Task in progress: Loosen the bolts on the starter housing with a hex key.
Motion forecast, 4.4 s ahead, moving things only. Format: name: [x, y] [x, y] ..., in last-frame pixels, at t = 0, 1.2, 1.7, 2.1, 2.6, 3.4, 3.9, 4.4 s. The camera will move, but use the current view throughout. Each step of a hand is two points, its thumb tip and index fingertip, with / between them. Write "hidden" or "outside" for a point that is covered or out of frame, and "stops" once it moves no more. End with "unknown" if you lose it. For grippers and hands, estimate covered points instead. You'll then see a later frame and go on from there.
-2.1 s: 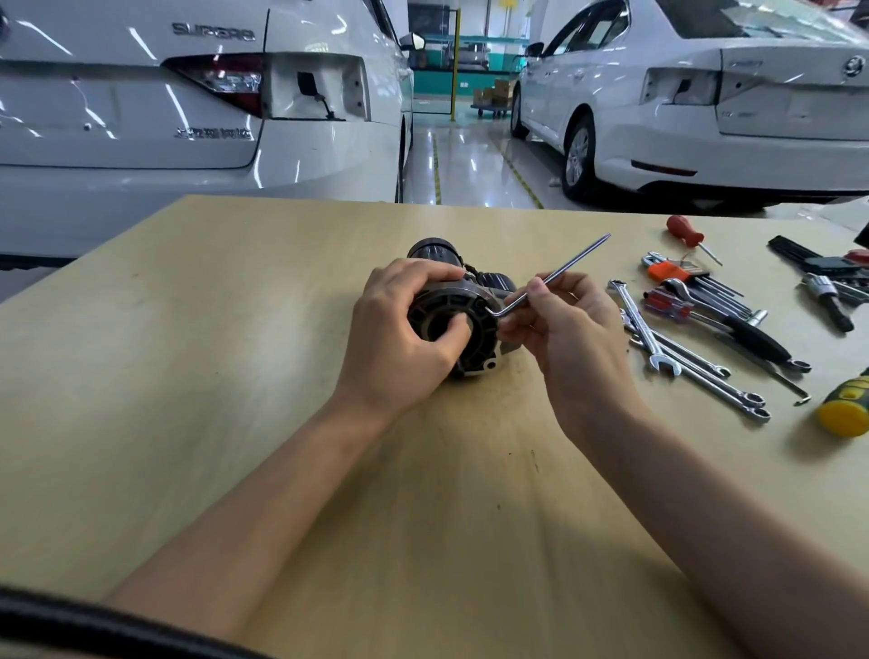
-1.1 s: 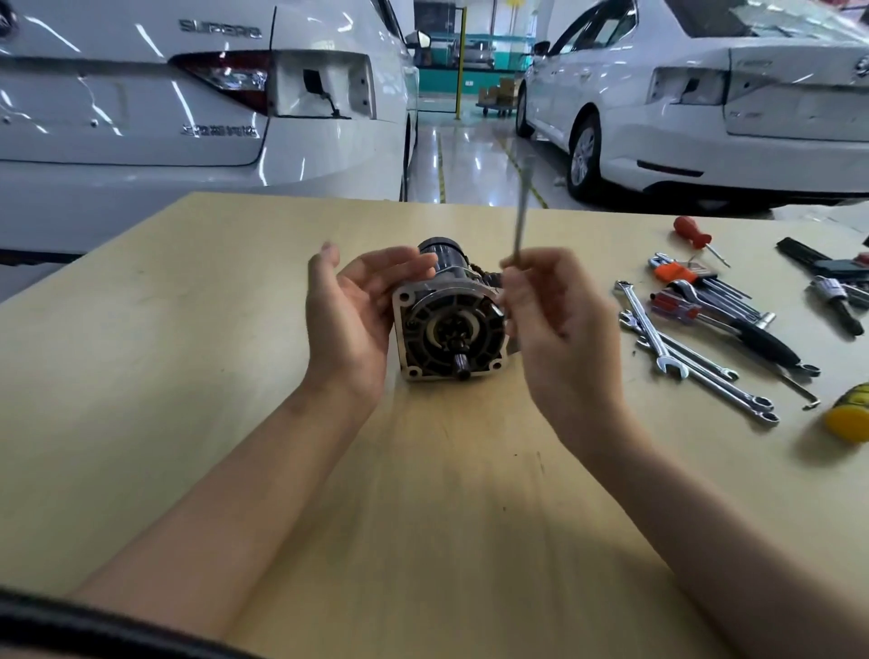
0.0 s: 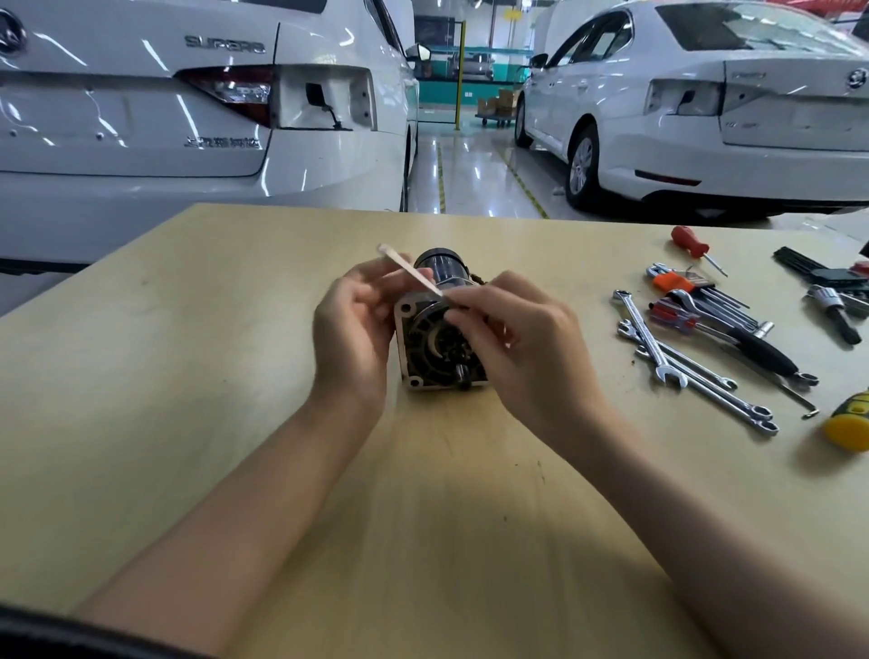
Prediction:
silver L-shaped hex key: [432, 285] [561, 280] [555, 280] [555, 278] [423, 335] [552, 291] [558, 292] [427, 314]
left hand: [376, 291]/[413, 264] [471, 335]/[468, 289] [469, 331]/[467, 288] [469, 331]/[467, 288] [337, 286]/[385, 276] [459, 321]/[461, 288] [456, 325]/[461, 290] [367, 284]/[421, 274]
right hand: [458, 309]/[446, 293] [547, 292]/[542, 296] [540, 288]/[540, 299] [537, 286]/[538, 296] [459, 332]/[448, 320] [524, 305]/[529, 306] [530, 303]/[537, 306] [460, 327]/[454, 318]

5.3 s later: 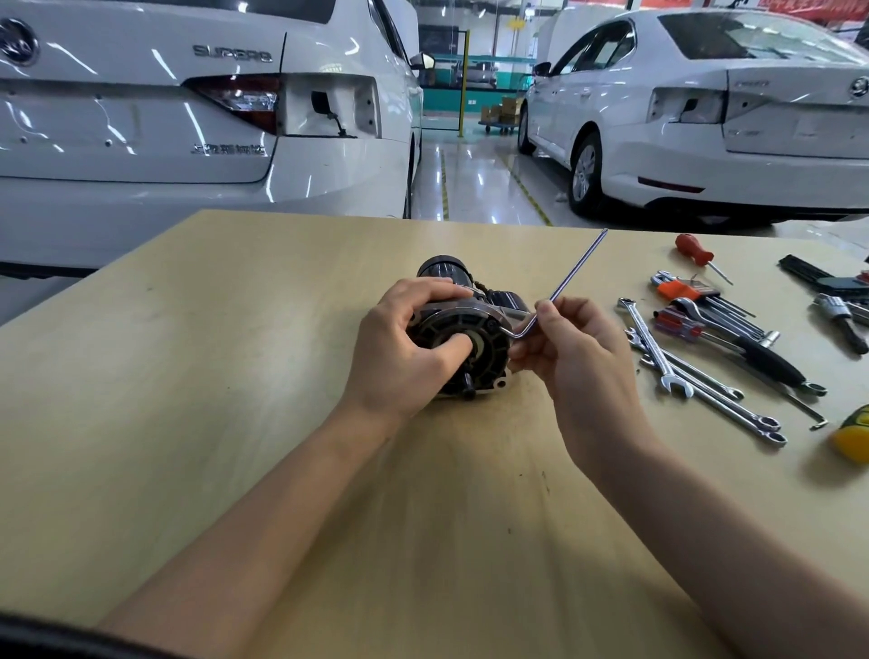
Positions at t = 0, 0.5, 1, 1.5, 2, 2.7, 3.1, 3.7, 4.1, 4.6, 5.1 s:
silver L-shaped hex key: [561, 287] [557, 288] [419, 337] [537, 268] [559, 296] [423, 334] [439, 318] [559, 300] [500, 262] [424, 350] [560, 296]
left hand: [454, 337]/[471, 295] [455, 338]/[469, 294] [375, 310]/[405, 278] [378, 281]/[415, 268] [447, 297]/[457, 298] [333, 265]/[442, 287] [336, 276]/[412, 282] [426, 293]/[438, 294] [425, 291]/[437, 297] [340, 286]/[417, 290] [434, 298]/[453, 295]
right hand: [540, 304]/[536, 311] [535, 302]/[532, 311] [468, 334]/[463, 333] [522, 298]/[524, 307] [539, 305]/[539, 313] [474, 335]/[462, 330] [477, 326]/[468, 327] [539, 312]/[540, 315] [500, 306]/[493, 308] [468, 344]/[459, 342] [540, 307]/[535, 314]

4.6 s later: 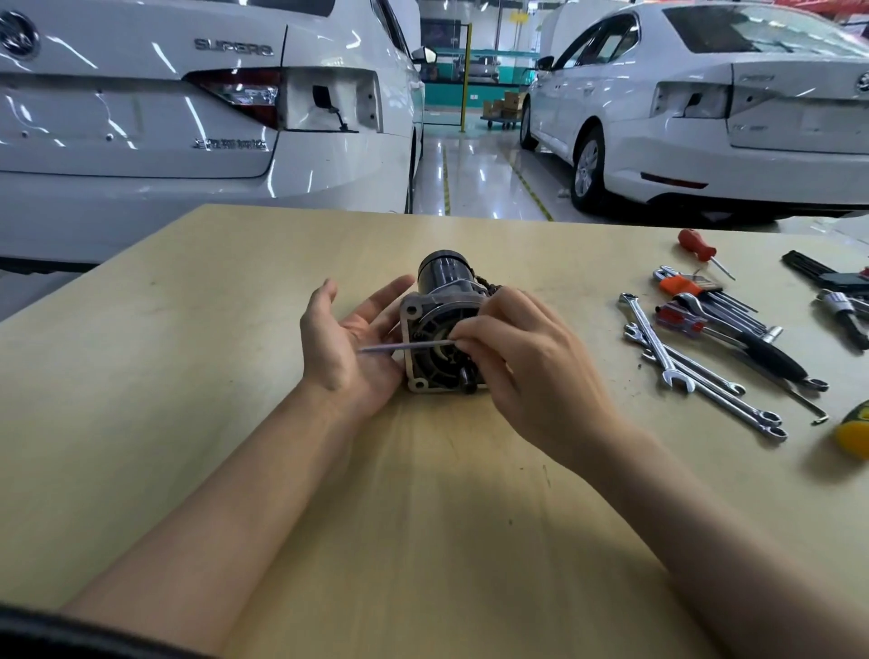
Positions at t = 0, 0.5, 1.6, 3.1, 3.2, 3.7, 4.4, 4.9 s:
silver L-shaped hex key: [426, 344] [563, 290] [428, 350] [559, 261] [557, 265] [434, 309] [529, 315] [519, 385]
left hand: [342, 279]/[419, 284] [436, 291]/[456, 289] [352, 277]/[420, 287] [353, 278]/[415, 279] [352, 278]/[415, 280] [354, 278]/[417, 282] [355, 268]/[416, 272] [382, 277]/[421, 269]
right hand: [471, 338]/[461, 335] [542, 300]/[538, 308] [480, 342]/[459, 337] [532, 295]/[532, 301] [532, 295]/[532, 301] [480, 318]/[470, 314] [531, 339]/[513, 319] [511, 375]/[502, 386]

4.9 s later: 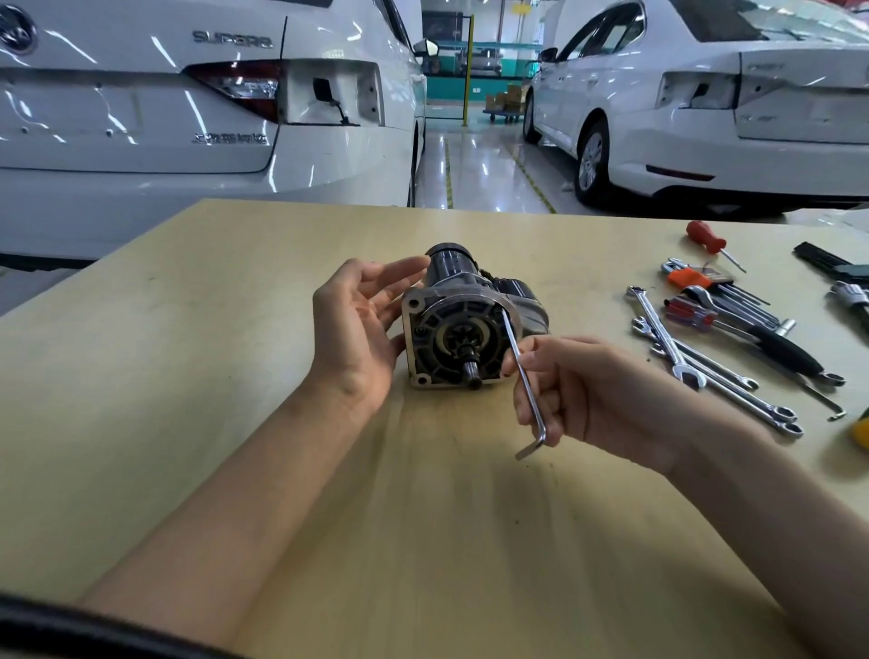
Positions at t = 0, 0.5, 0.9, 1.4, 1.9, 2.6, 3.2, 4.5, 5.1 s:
silver L-shaped hex key: [524, 380] [524, 374] [525, 369] [530, 375] [516, 373] [516, 377] [530, 365] [535, 377] [527, 311]
left hand: [383, 269]/[422, 261] [388, 273]/[431, 265] [388, 275]/[433, 267] [392, 276]/[438, 268] [392, 276]/[438, 268] [419, 275]/[463, 278] [447, 223]/[492, 278] [459, 249]/[501, 295] [457, 244]/[502, 297]
right hand: [516, 369]/[507, 381] [514, 368]/[494, 369] [512, 358]/[506, 365] [511, 350]/[521, 363] [511, 363]/[487, 355] [501, 351]/[500, 363] [514, 346]/[503, 355] [506, 369]/[531, 381] [508, 329]/[511, 315]

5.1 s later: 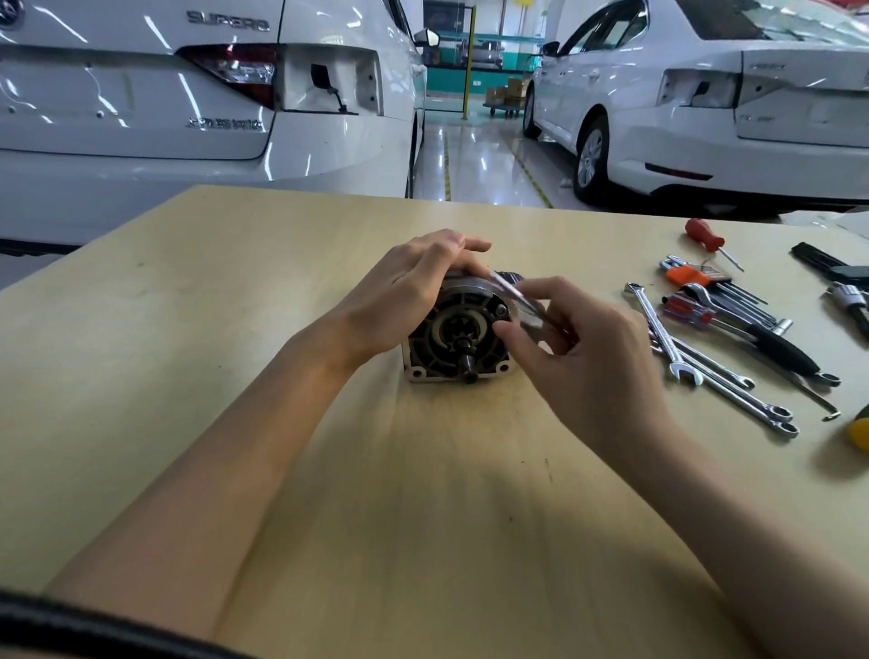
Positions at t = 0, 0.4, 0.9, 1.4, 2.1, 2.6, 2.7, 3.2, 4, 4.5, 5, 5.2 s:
silver L-shaped hex key: [525, 303] [491, 320] [489, 317] [595, 299] [599, 288] [557, 337] [551, 330] [493, 280] [506, 292] [447, 306] [409, 316] [457, 318]
starter motor: [462, 314] [461, 310] [462, 311] [468, 313] [470, 312] [468, 312] [467, 311] [458, 309] [482, 318] [469, 334] [457, 325] [462, 298]
long dark bolt: [500, 310] [524, 304] [556, 295] [587, 287] [606, 357] stops
left hand: [455, 232]/[500, 288] [445, 239]/[499, 289] [454, 243]/[498, 282] [442, 234]/[495, 282] [453, 255]/[488, 270] [442, 246]/[484, 260] [452, 248]/[482, 259] [456, 348]/[442, 289] [475, 324]/[475, 318] [407, 216]/[465, 265] [379, 212]/[472, 270] [409, 206]/[438, 233]
right hand: [505, 322]/[509, 307] [507, 320]/[505, 315] [494, 327]/[496, 313] [596, 313]/[611, 319] [603, 296]/[594, 308] [553, 315]/[543, 321] [551, 308]/[544, 312] [466, 328]/[476, 276] [512, 322]/[517, 304] [478, 314]/[477, 298] [441, 306]/[444, 296] [493, 201]/[498, 235]

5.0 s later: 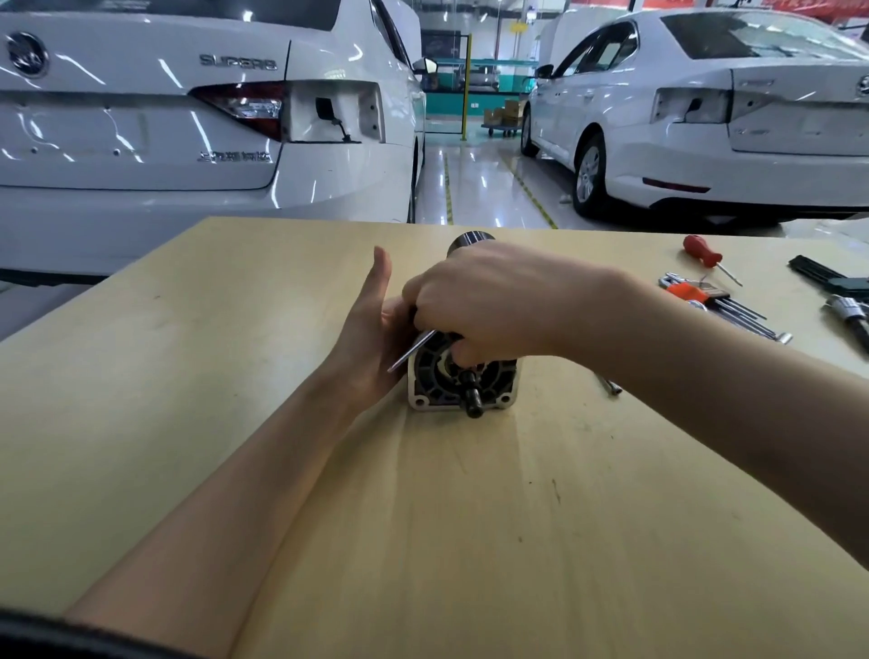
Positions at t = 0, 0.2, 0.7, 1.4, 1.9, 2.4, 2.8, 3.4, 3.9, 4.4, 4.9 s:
silver L-shaped hex key: [417, 345] [463, 346] [573, 347] [579, 361] [559, 382] [585, 344] [582, 326] [581, 319] [476, 291] [433, 350] [551, 308]
starter motor: [463, 353] [467, 328] [476, 327] [482, 326] [483, 327] [480, 326] [479, 324] [477, 324] stops
left hand: [386, 247]/[475, 298] [414, 242]/[442, 263] [471, 338]/[490, 305] [520, 379]/[468, 235] [515, 381]/[482, 236] [516, 370]/[483, 236] [486, 329]/[483, 239] [490, 308]/[477, 244] [428, 278]/[470, 244] [368, 277]/[445, 270] [462, 304]/[458, 258]
right hand: [447, 335]/[450, 326] [494, 239]/[499, 268] [582, 312]/[564, 346] [579, 335]/[563, 356] [569, 364]/[546, 379] [570, 326]/[550, 345] [529, 344]/[543, 316] [526, 336]/[541, 310] [512, 367]/[492, 253] [529, 366]/[461, 328] [528, 338]/[537, 352]

